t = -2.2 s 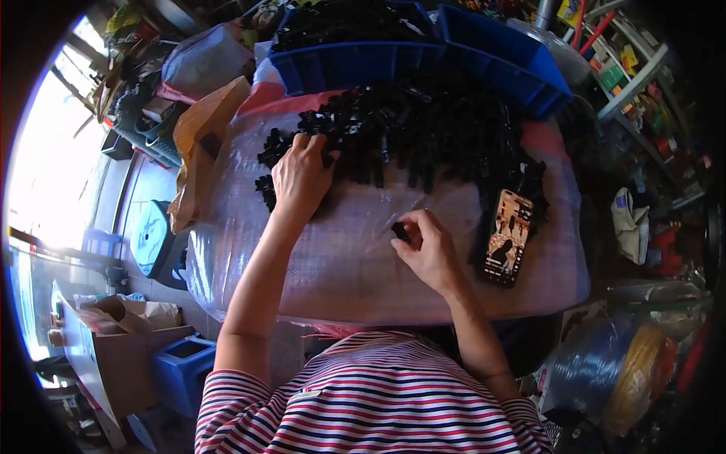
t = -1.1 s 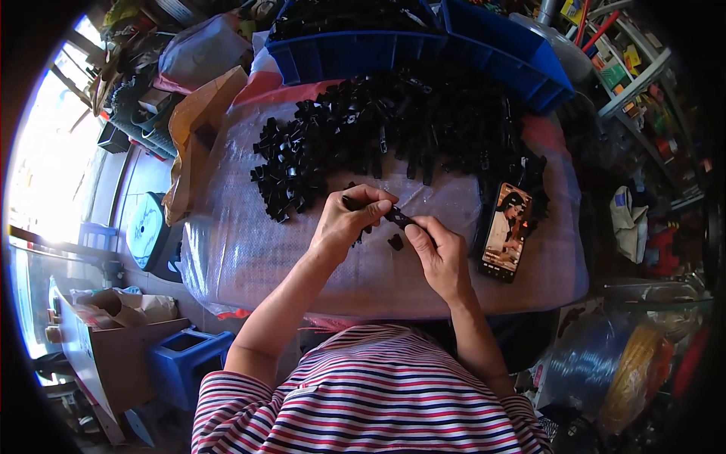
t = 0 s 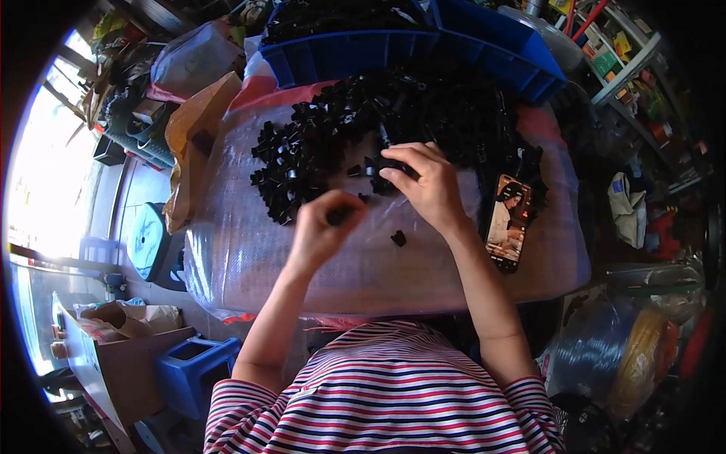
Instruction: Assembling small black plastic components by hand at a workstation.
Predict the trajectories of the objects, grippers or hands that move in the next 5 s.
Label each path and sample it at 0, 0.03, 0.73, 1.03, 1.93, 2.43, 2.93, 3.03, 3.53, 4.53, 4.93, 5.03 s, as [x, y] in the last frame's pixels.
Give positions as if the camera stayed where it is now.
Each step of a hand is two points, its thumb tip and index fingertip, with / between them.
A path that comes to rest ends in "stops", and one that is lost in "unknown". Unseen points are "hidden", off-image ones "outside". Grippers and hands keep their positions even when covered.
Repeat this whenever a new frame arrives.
bunch of long black plastic parts: [338, 215] [353, 223] [366, 212] [379, 219] [373, 214] [370, 214] [374, 214] [376, 218] [369, 219] [376, 223] stops
long black plastic part: [397, 168] [406, 169] [420, 223] [428, 232] [434, 227] [432, 228] [417, 227] [417, 229] [395, 212] hidden hidden hidden
small black plastic clip: [398, 238] [398, 238] [397, 216] [398, 216] [402, 214] [401, 215] [404, 218] hidden hidden hidden hidden hidden
left hand: [357, 216]/[358, 210] [368, 224]/[371, 216] [391, 220]/[396, 210] [402, 219]/[402, 213] [393, 203]/[393, 203] [395, 204]/[392, 206] [403, 211]/[400, 213] [403, 214]/[401, 213] [356, 188]/[373, 195] [366, 200]/[387, 193] [364, 200]/[384, 191] [359, 200]/[385, 191]
right hand: [385, 176]/[385, 158] [393, 176]/[395, 158] [414, 223]/[422, 215] [410, 230]/[420, 216] [428, 232]/[431, 216] [429, 231]/[429, 216] [424, 234]/[425, 234] [420, 234]/[421, 234] [389, 216]/[397, 203] [369, 235]/[385, 206] [376, 231]/[392, 204] [377, 230]/[393, 203]

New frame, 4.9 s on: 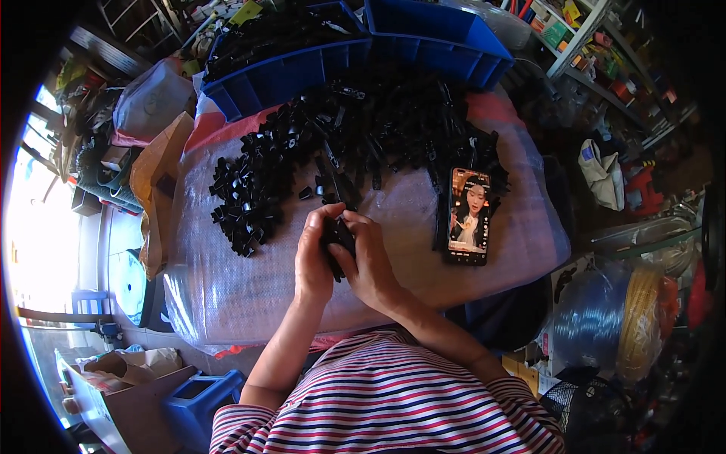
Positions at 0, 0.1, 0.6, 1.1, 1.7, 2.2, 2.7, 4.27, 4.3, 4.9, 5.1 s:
bunch of long black plastic parts: [336, 239] [337, 239] [344, 242] [342, 234] [326, 234] [341, 4] outside hidden hidden hidden hidden
left hand: [316, 220]/[337, 206] [312, 221]/[338, 207] [315, 222]/[343, 204] [310, 214]/[337, 197] [284, 215]/[300, 192] [330, 242]/[333, 234] [343, 247]/[344, 240] [300, 197]/[305, 190] [301, 197]/[306, 191] [311, 217]/[316, 211] [322, 228]/[329, 222]
right hand: [337, 247]/[347, 219] [338, 246]/[348, 218] [342, 239]/[352, 222] [344, 234]/[350, 214] [325, 247]/[334, 208] [332, 13]/outside outside [358, 234]/[355, 224] [359, 234]/[357, 225] [349, 191]/[348, 186] [349, 185]/[348, 180]

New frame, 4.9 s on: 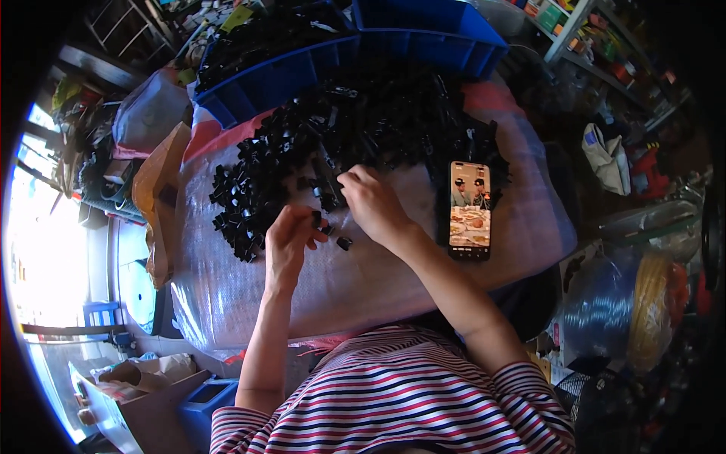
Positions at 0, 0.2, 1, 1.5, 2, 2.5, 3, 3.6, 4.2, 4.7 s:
long black plastic part: hidden hidden [367, 238] [366, 244] [369, 245] [313, 227] [324, 240] [312, 241] [326, 254] hidden
long black plastic part: hidden hidden hidden hidden hidden hidden [376, 208] [364, 240] [377, 249] hidden
left hand: [309, 221]/[314, 214] [321, 230]/[327, 224] [333, 230]/[341, 228] [344, 230]/[351, 228] [349, 231]/[354, 229] [297, 225]/[314, 217] [326, 231]/[323, 226] [336, 230]/[346, 223] [353, 240]/[357, 232] [283, 227]/[289, 216]
right hand: [346, 192]/[344, 187] [346, 186]/[344, 181] [363, 246]/[363, 228] [371, 251]/[374, 247] [373, 250]/[375, 248] [344, 208]/[355, 204] [380, 213]/[380, 196] [368, 250]/[368, 230] [374, 251]/[381, 250] [357, 172]/[349, 168]

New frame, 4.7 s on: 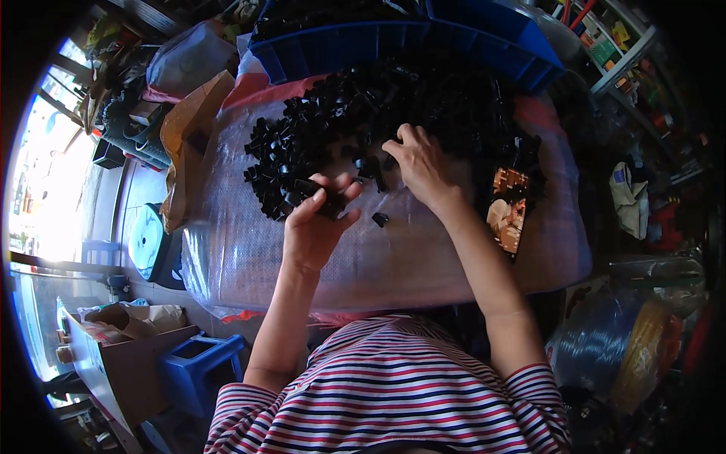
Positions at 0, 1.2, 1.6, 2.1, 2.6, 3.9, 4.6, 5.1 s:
bunch of long black plastic parts: [322, 197] [354, 214] [355, 213] [347, 219] [348, 178] [327, 203] [345, 203] [348, 210]
long black plastic part: hidden [406, 228] [401, 229] [362, 210] hidden hidden hidden hidden
long black plastic part: hidden hidden hidden hidden [393, 194] [369, 215] [406, 218] [397, 226]
left hand: [321, 191]/[329, 180] [377, 212]/[379, 214] [382, 213]/[382, 213] [361, 219]/[371, 213] [343, 184]/[337, 172] [349, 201]/[352, 201] [368, 203]/[367, 201] [377, 210]/[373, 205]
right hand: [401, 152]/[394, 146] [398, 237]/[403, 217] [411, 237]/[412, 231] [372, 222]/[379, 223] [393, 196]/[395, 182] [372, 221]/[374, 207] [397, 226]/[400, 210] [398, 233]/[401, 228]

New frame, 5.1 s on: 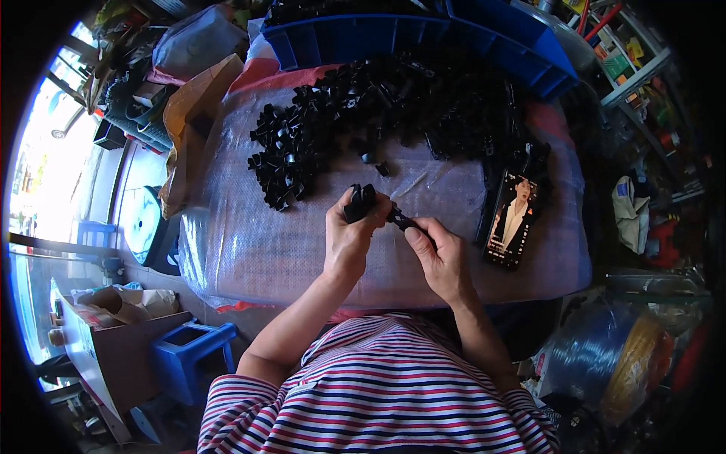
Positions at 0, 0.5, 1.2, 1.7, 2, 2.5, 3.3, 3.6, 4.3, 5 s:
bunch of long black plastic parts: [358, 203] [344, 199] [361, 171] outside outside outside outside outside hidden hidden
long black plastic part: [407, 224] [373, 196] hidden hidden hidden hidden hidden hidden hidden hidden
left hand: [388, 205]/[384, 200] [365, 196]/[366, 188] [369, 183]/[389, 171] [348, 199]/[364, 190] [348, 200]/[365, 192] [352, 202]/[366, 196] [351, 203]/[367, 197] [353, 204]/[368, 199] [353, 199]/[364, 193] [342, 176]/[342, 163]
right hand: [409, 231]/[411, 226] [377, 205]/[386, 206] [367, 200]/[378, 153] outside outside outside outside outside outside [430, 148]/[434, 141]

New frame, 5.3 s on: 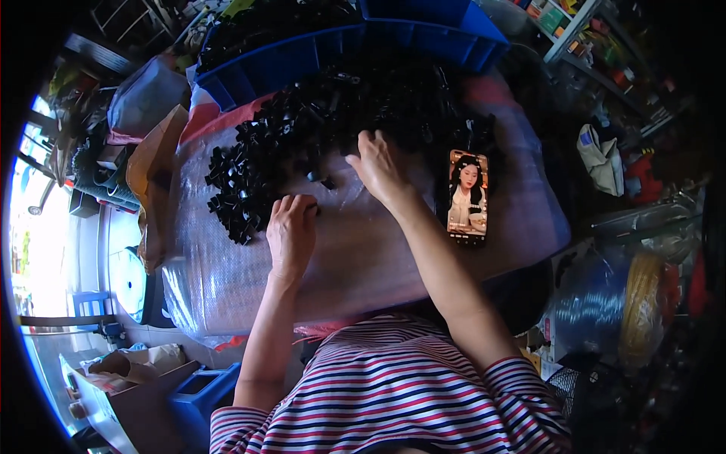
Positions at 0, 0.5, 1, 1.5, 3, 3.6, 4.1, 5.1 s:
long black plastic part: hidden [351, 217] [360, 218] [373, 223] hidden [319, 211] [319, 222] [284, 214]
small black plastic clip: [314, 209] [325, 213] [336, 217] [349, 222] hidden hidden hidden hidden
long black plastic part: hidden hidden hidden hidden [389, 228] [377, 220] [361, 225] hidden
long black plastic part: hidden hidden hidden hidden [367, 154] [367, 154] [367, 154] [378, 227]
left hand: [312, 211]/[312, 203] [336, 219]/[340, 215] [327, 212]/[342, 209] [338, 211]/[350, 214] [299, 195]/[299, 188] [340, 204]/[345, 204] [343, 215]/[343, 217] [279, 222]/[274, 209]
right hand: [364, 154]/[364, 146] [348, 225]/[353, 206] [358, 229]/[369, 215] [378, 229]/[376, 217] [388, 231]/[389, 217] [385, 226]/[382, 216] [368, 229]/[371, 228] [374, 232]/[382, 217]

